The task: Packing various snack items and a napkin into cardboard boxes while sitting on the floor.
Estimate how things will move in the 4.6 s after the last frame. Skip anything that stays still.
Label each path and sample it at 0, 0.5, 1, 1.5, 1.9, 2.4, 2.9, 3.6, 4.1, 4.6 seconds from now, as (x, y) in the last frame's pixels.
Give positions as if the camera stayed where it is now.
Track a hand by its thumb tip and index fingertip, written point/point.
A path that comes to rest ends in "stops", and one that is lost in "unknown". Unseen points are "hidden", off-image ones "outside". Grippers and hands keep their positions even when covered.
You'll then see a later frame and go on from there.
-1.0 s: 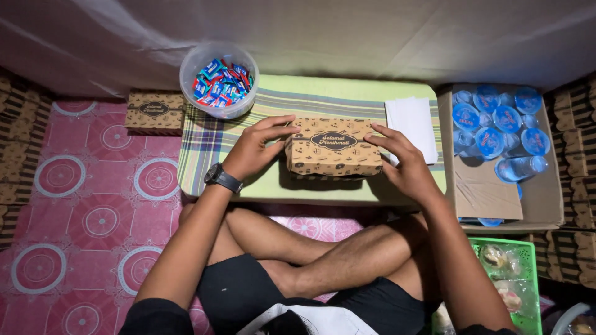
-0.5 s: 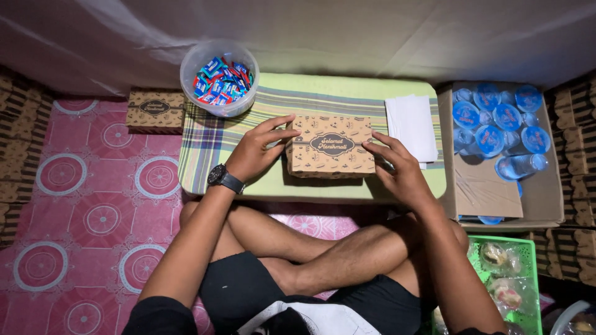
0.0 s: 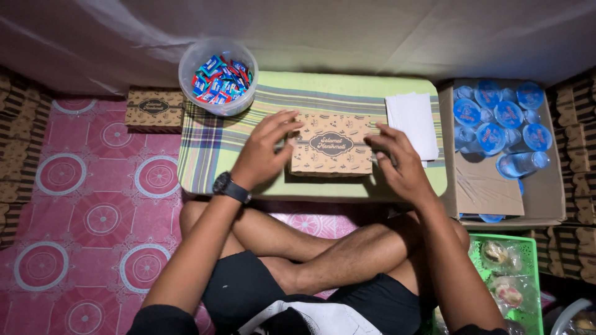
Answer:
left hand: (294, 144)/(306, 125) (328, 162)/(326, 125) (302, 126)/(297, 101) (302, 134)/(288, 107) (294, 132)/(287, 110) (284, 146)/(288, 124) (303, 160)/(289, 133) (303, 161)/(286, 137) (301, 154)/(290, 131) (300, 156)/(289, 135)
right hand: (379, 155)/(366, 136) (336, 159)/(340, 122) (363, 129)/(372, 104) (363, 138)/(372, 113) (366, 139)/(372, 114) (379, 148)/(375, 126) (309, 176)/(301, 133) (362, 153)/(378, 133) (369, 150)/(376, 132) (360, 153)/(371, 131)

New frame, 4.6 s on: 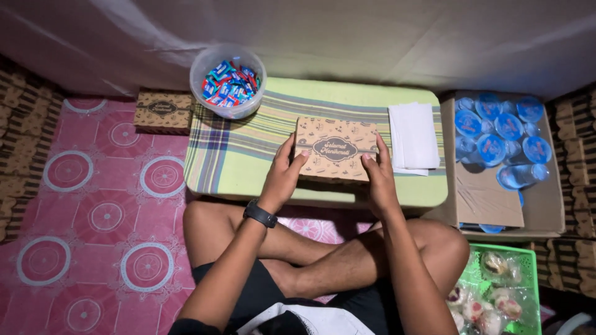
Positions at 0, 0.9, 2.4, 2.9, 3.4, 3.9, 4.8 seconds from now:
brown printed cardboard snack box: (335, 150) (189, 133) (122, 114) (136, 115) (132, 111) (132, 111) hidden
left hand: (307, 154)/(297, 133) (115, 159)/(117, 136) (49, 122)/(64, 126) (77, 121)/(68, 119) (91, 114)/(66, 103) (272, 164)/(269, 139) (293, 161)/(284, 130)
right hand: (366, 155)/(377, 135) (374, 141)/(374, 129) unknown

